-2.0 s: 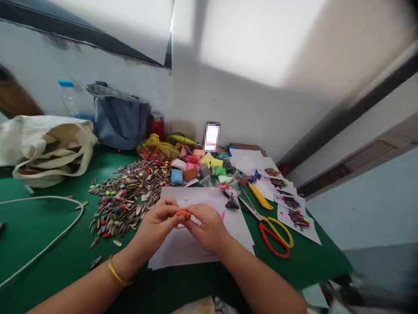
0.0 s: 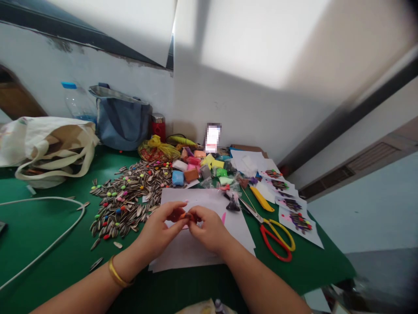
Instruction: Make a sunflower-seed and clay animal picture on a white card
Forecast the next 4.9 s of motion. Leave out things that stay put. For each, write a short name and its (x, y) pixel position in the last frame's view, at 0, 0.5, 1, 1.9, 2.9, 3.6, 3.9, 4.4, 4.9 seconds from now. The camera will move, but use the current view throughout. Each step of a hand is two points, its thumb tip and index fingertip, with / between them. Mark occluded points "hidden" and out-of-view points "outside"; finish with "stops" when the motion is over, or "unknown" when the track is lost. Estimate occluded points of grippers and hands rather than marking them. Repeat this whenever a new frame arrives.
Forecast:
orange clay piece: (184, 215) (188, 215) (186, 214) (185, 215) (186, 215) (184, 219) (184, 221) (182, 221) (186, 225)
left hand: (186, 218)/(187, 206) (186, 219)/(191, 210) (185, 218)/(185, 214) (185, 215)/(188, 216) (183, 214)/(189, 207) (185, 215)/(190, 215) stops

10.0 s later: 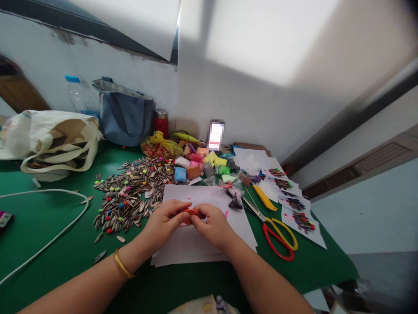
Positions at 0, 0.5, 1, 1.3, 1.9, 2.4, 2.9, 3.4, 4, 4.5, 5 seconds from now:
orange clay piece: (190, 214) (188, 218) stops

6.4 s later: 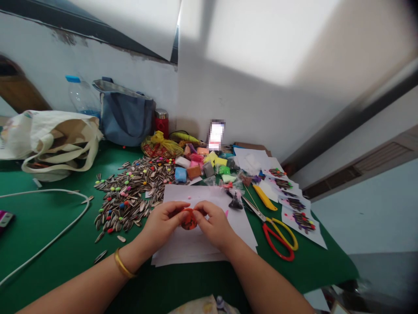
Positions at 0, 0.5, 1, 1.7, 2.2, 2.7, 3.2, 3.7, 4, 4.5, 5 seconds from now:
right hand: (195, 213)/(192, 215) (194, 214)/(190, 217) (190, 217)/(188, 219) (192, 217)/(188, 223) (192, 218)/(189, 220) (192, 217)/(188, 220) (188, 220)/(186, 221) (192, 218)/(188, 221) (193, 215)/(190, 218) stops

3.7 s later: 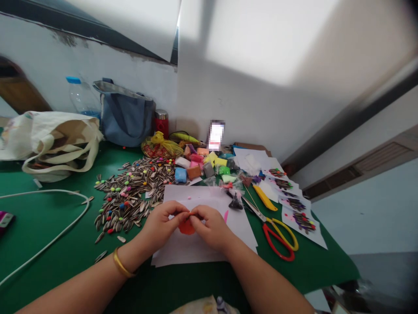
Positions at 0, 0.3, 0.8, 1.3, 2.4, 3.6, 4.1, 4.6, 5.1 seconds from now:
orange clay piece: (187, 223) (189, 223) (187, 220) (186, 218) (177, 201) (177, 200) (179, 201) (187, 213) (193, 216)
pink plastic clay tool: (227, 215) (227, 215) (227, 215) (227, 215) (225, 234) (235, 221) stops
left hand: (188, 213)/(189, 216) (189, 216)/(190, 214) (188, 210)/(187, 212) (189, 213)/(189, 211) (179, 199)/(176, 194) (178, 197)/(175, 194) (179, 199)/(176, 196) (189, 213)/(186, 206) (190, 215)/(190, 212)
right hand: (192, 218)/(188, 222) (193, 216)/(190, 218) (191, 215)/(188, 217) (190, 216)/(188, 217) (209, 209)/(207, 195) (221, 193)/(216, 192) (223, 209)/(214, 203) (188, 211)/(188, 212) (193, 215)/(192, 217)

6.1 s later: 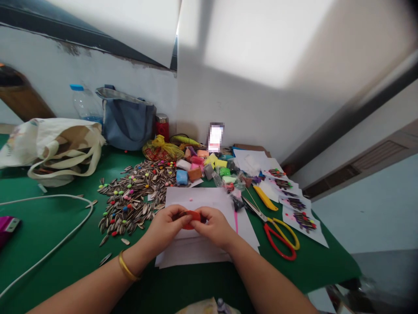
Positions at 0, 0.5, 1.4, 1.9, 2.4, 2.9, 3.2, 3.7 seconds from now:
orange clay piece: (191, 219) (191, 220) (195, 216) (191, 221) (190, 214) (193, 213) (195, 212) (194, 206)
left hand: (193, 217)/(191, 218) (192, 213)/(190, 217) (190, 209)/(190, 218) (191, 211)/(189, 218) (193, 214)/(190, 214) (194, 214)/(190, 219) (191, 210)/(189, 217) (189, 211)/(188, 211)
right hand: (192, 222)/(191, 224) (192, 222)/(190, 224) (194, 218)/(193, 220) (192, 219)/(189, 227) (196, 214)/(192, 218) (192, 218)/(190, 218) (199, 211)/(191, 214) (194, 218)/(193, 215)

